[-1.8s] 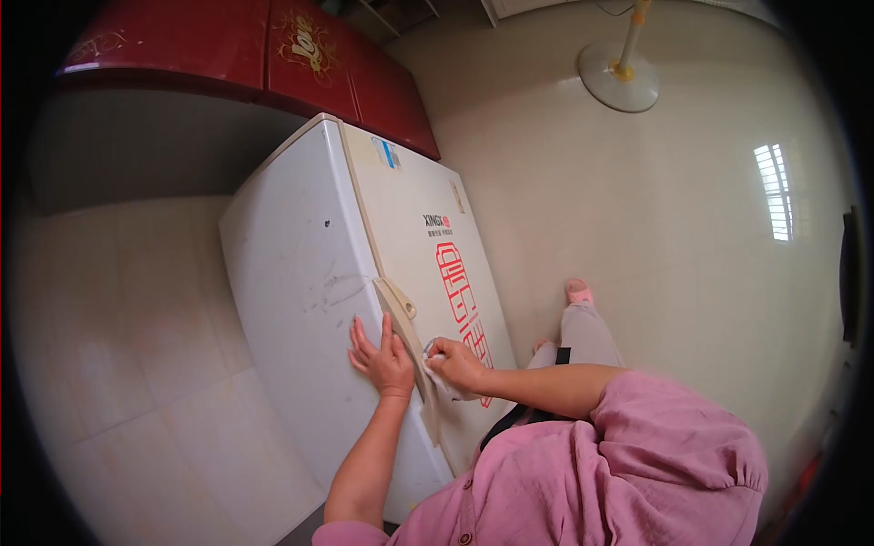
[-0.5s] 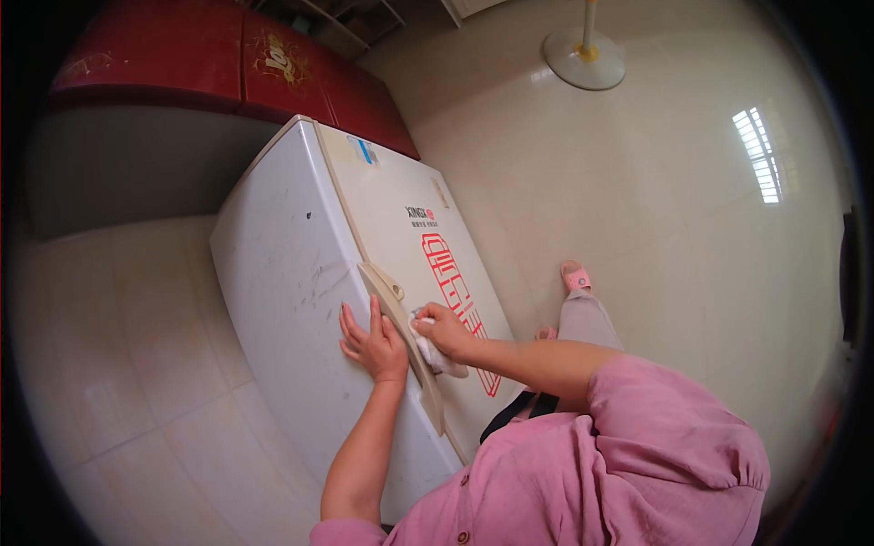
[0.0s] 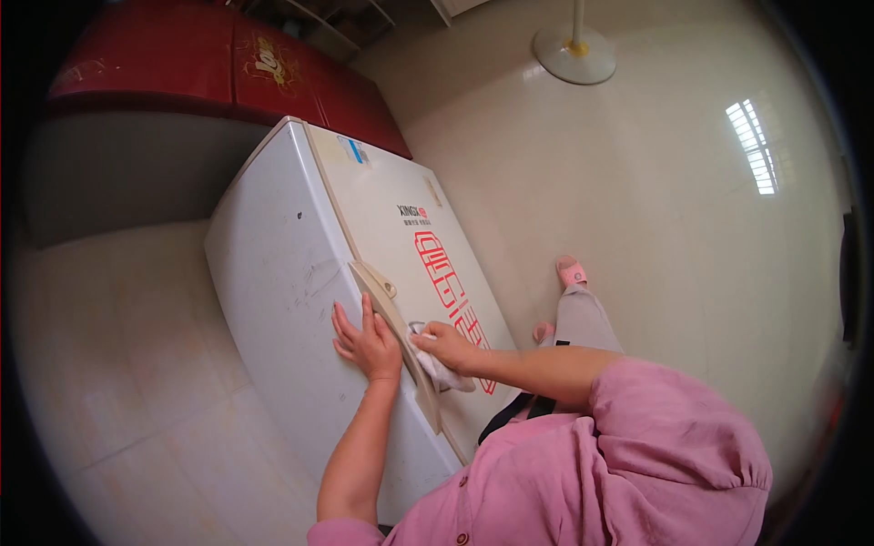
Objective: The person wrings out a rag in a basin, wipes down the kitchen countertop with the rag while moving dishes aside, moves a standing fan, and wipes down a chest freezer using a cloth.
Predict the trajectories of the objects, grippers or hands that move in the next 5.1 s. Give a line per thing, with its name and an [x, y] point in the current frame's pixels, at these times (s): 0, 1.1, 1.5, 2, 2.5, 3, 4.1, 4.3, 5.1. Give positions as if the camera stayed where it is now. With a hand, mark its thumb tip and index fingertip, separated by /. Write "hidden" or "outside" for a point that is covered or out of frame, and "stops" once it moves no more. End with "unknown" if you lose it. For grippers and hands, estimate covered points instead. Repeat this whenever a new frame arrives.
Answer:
white cloth with gray trim: [436, 364] [437, 372] [425, 349] [409, 330] [444, 411] [432, 384] [440, 396] [453, 436] [473, 410]
right hand: [409, 338]/[419, 343] [411, 339]/[408, 352] [398, 318]/[397, 330] [387, 298]/[388, 317] [429, 385]/[424, 395] [423, 361]/[419, 369] [428, 377]/[426, 382] [439, 419]/[439, 414] [454, 407]/[455, 403]

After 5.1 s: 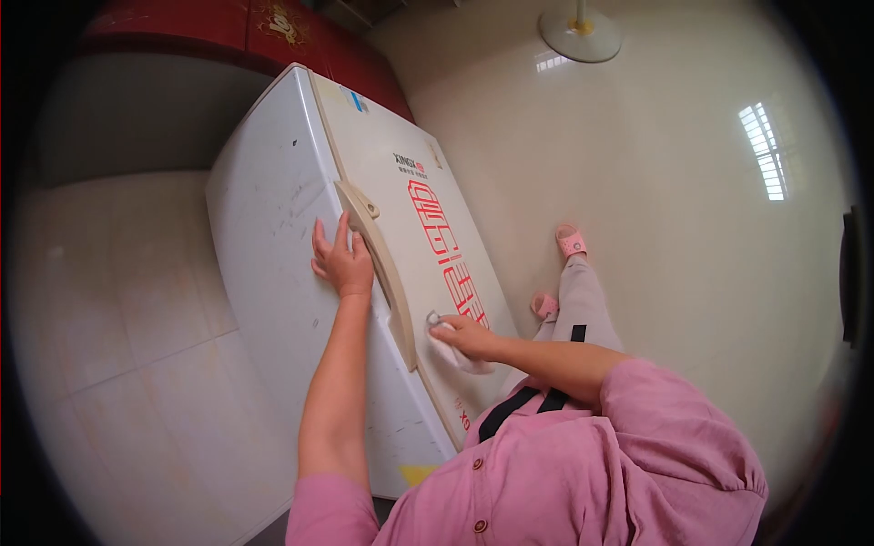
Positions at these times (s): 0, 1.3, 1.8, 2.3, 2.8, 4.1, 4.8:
white cloth with gray trim: [452, 349] [471, 320] [461, 363] [423, 356] [412, 313] [385, 364] [382, 355]
left hand: [356, 238]/[344, 215] [434, 342]/[445, 336] [458, 362]/[475, 336] [398, 352]/[408, 329] [390, 302]/[410, 283] [413, 354]/[389, 329] [408, 351]/[389, 321]
right hand: [431, 343]/[433, 342] [486, 303]/[479, 301] [508, 422]/[477, 410] [465, 386]/[432, 375] [461, 344]/[435, 326] [533, 326]/[522, 317] [648, 237]/[646, 238]

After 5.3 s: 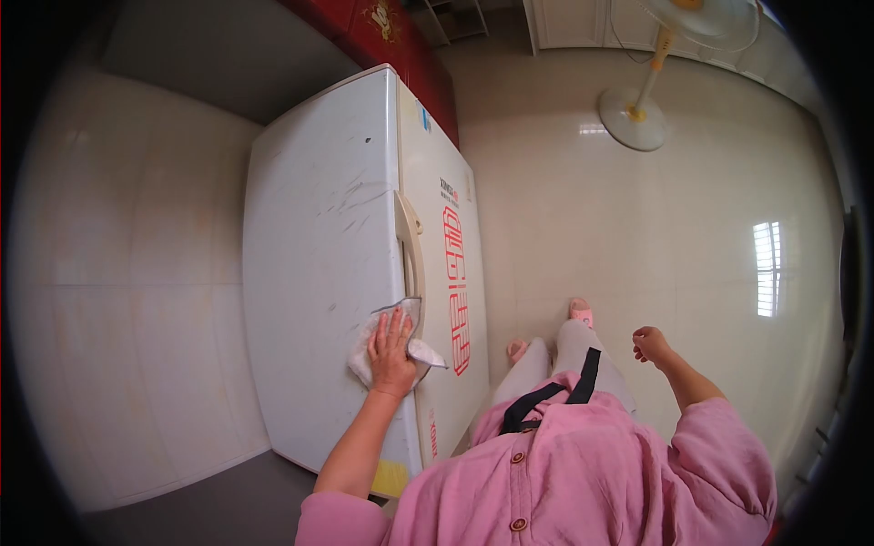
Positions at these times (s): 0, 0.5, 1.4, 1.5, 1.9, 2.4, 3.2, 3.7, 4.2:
white cloth with gray trim: [391, 345] [392, 349] [395, 358] [396, 346] [397, 373] [396, 346] [395, 356] [393, 374] [403, 323]
left hand: [407, 350]/[409, 321] [408, 353]/[413, 324] [412, 359]/[412, 331] [411, 348]/[412, 320] [413, 377]/[413, 350] [411, 351]/[410, 323] [415, 361]/[403, 331] [412, 371]/[401, 345] [426, 320]/[406, 291]
right hand: [635, 336]/[632, 337] [637, 340]/[634, 341] [627, 326]/[623, 328] [627, 326]/[624, 328] [624, 324]/[620, 326] [621, 325]/[619, 327] [635, 324]/[632, 326] [604, 308]/[601, 311] [622, 330]/[618, 333]

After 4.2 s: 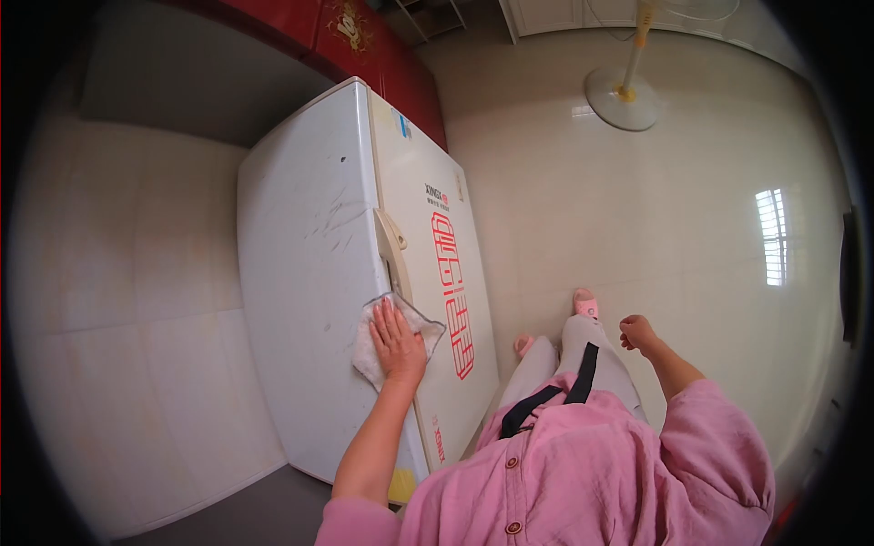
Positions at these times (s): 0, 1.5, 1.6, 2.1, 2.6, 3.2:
white cloth with gray trim: [395, 340] [398, 192] [377, 169] [418, 209] [424, 169] [410, 134]
left hand: [418, 334]/[394, 308] [375, 198]/[357, 174] [372, 198]/[356, 175] [378, 195]/[358, 171] [376, 203]/[355, 177] [381, 203]/[353, 176]
right hand: [622, 325]/[619, 327] [377, 168]/[376, 158] [362, 169]/[364, 150] [398, 197]/[415, 190] [413, 165]/[422, 153] [398, 129]/[406, 118]

